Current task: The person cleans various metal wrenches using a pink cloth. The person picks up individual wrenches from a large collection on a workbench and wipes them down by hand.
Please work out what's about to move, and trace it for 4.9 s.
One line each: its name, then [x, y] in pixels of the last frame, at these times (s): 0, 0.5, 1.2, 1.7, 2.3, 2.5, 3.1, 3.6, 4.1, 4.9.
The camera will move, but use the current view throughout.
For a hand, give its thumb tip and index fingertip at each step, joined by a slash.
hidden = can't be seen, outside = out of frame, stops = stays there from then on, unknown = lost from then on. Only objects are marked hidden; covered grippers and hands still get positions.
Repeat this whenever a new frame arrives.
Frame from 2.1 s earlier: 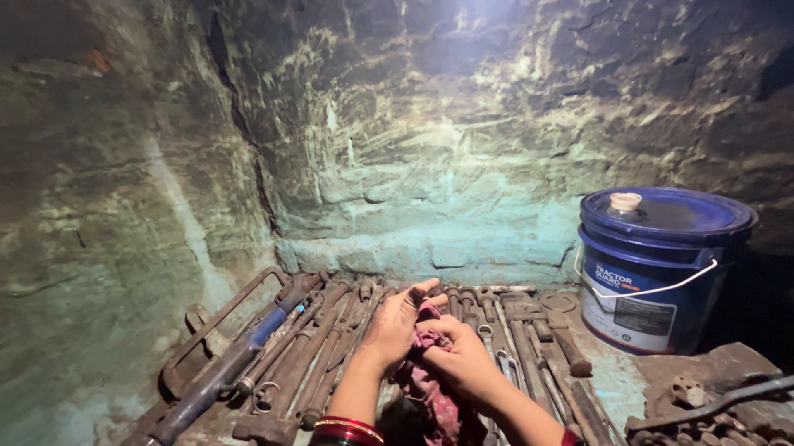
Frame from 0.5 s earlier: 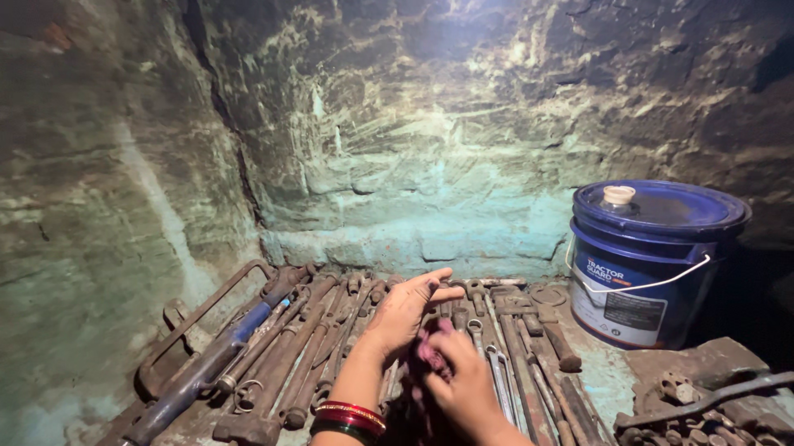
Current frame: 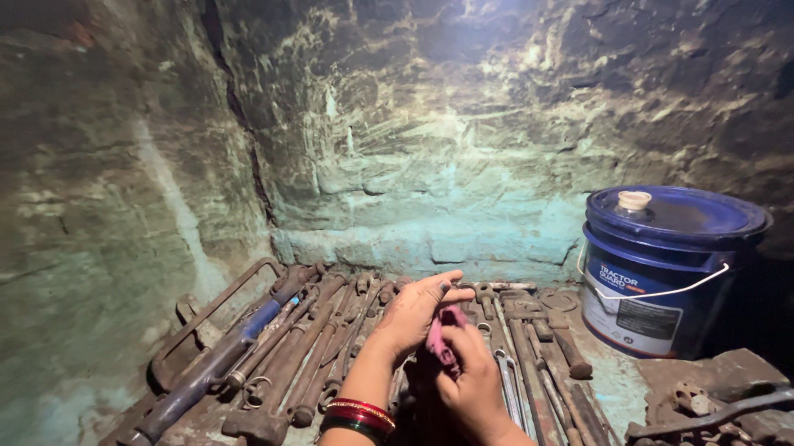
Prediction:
pink cloth: [442, 344] [441, 353] [439, 395] [435, 392] [455, 378] [453, 398] [534, 400] [528, 398] stops
large dark open-end wrench: [429, 337] [432, 336] [434, 356] [440, 360] [450, 369] [442, 366] [434, 365] [443, 377] [423, 368] [415, 372]
left hand: [441, 281]/[462, 278] [446, 277]/[464, 274] [456, 283]/[475, 281] [447, 282]/[468, 284] [453, 379]/[454, 358] [439, 366]/[446, 350] [440, 351]/[442, 342] [449, 365]/[436, 354] [455, 366]/[443, 360] [458, 369]/[443, 351]
right hand: [443, 370]/[442, 335] [441, 371]/[441, 335] [441, 402]/[442, 368] [434, 403]/[441, 371] [445, 401]/[443, 374] [443, 399]/[441, 373] [530, 370]/[547, 357] [521, 375]/[539, 358] [517, 377]/[532, 362] [519, 377]/[533, 359]

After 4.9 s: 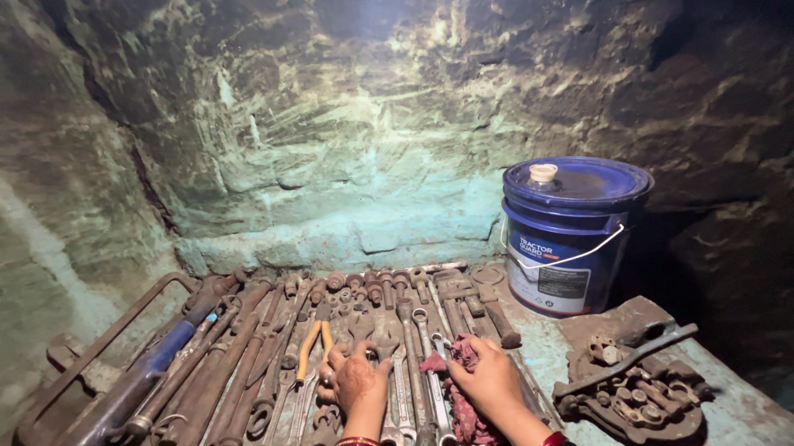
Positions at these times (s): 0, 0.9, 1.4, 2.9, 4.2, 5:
pink cloth: [460, 384] [459, 389] [458, 386] [458, 385] [457, 378] [423, 375]
large dark open-end wrench: [347, 378] [345, 386] [336, 394] stops
silver open-end wrench: [402, 394] [402, 394] [402, 394] [402, 394] [398, 372] [407, 382]
left hand: [391, 366]/[375, 350] [376, 421]/[375, 404] [396, 416]/[398, 401] [383, 353]/[381, 354] [396, 388]/[402, 383] [406, 399]/[401, 388]
right hand: [451, 363]/[464, 342] [450, 364]/[462, 341] [450, 365]/[461, 341] [450, 365]/[462, 340] [454, 347]/[467, 332] [418, 353]/[424, 325]

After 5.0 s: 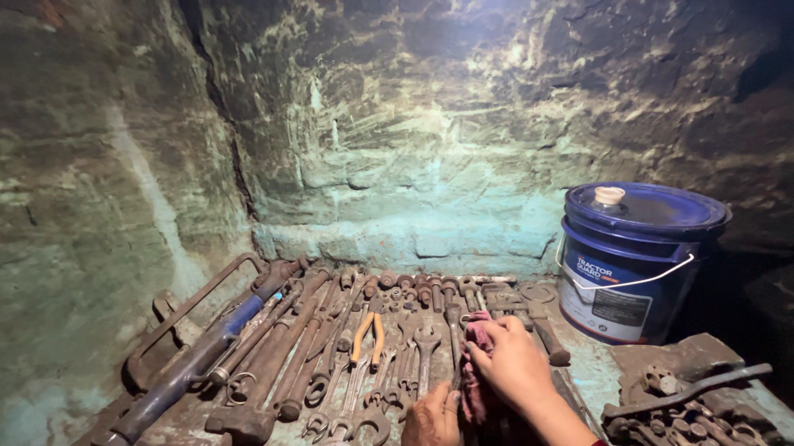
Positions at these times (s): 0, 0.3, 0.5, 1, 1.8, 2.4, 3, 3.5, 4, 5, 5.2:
pink cloth: [475, 369] [478, 374] [475, 372] [493, 359] [456, 387] [451, 413] [472, 391] [478, 388] [467, 388] [461, 389] [482, 383]
silver open-end wrench: [458, 375] [457, 374] [456, 378] [463, 375] [450, 365] [429, 364] [458, 364] [459, 361] [447, 371] [390, 342] [398, 330]
left hand: [454, 391]/[449, 382] [453, 391]/[452, 380] [452, 392]/[457, 385] [457, 389]/[454, 379] [446, 388]/[451, 371] [428, 379]/[435, 375] [451, 381]/[456, 369] [453, 366]/[458, 364] [463, 345]/[462, 351] [406, 329]/[413, 328] [401, 320]/[421, 305]
right hand: [472, 347]/[480, 323] [478, 360]/[484, 345] [475, 361]/[478, 322] [488, 353]/[503, 310] [457, 384]/[456, 358] [454, 424]/[443, 415] [462, 358]/[462, 365] [468, 347]/[462, 353] [449, 388]/[449, 372] [458, 406]/[454, 372] [479, 384]/[479, 354]

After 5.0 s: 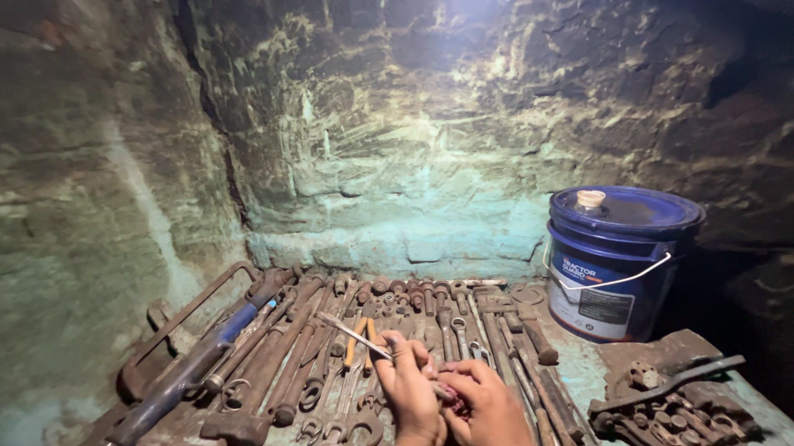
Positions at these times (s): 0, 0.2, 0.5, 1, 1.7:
pink cloth: [448, 394] [468, 387] [449, 377] [464, 371] [453, 380]
silver open-end wrench: [376, 348] [383, 336] [395, 331] [390, 343] [418, 344]
left hand: [393, 335]/[400, 335] [387, 326]/[407, 311] [399, 324]/[423, 302] [402, 328]/[418, 302] [423, 346]/[448, 323]
right hand: [445, 410]/[441, 378] [465, 388]/[464, 358] [445, 408]/[441, 363] [464, 382]/[459, 345] [447, 392]/[445, 363]

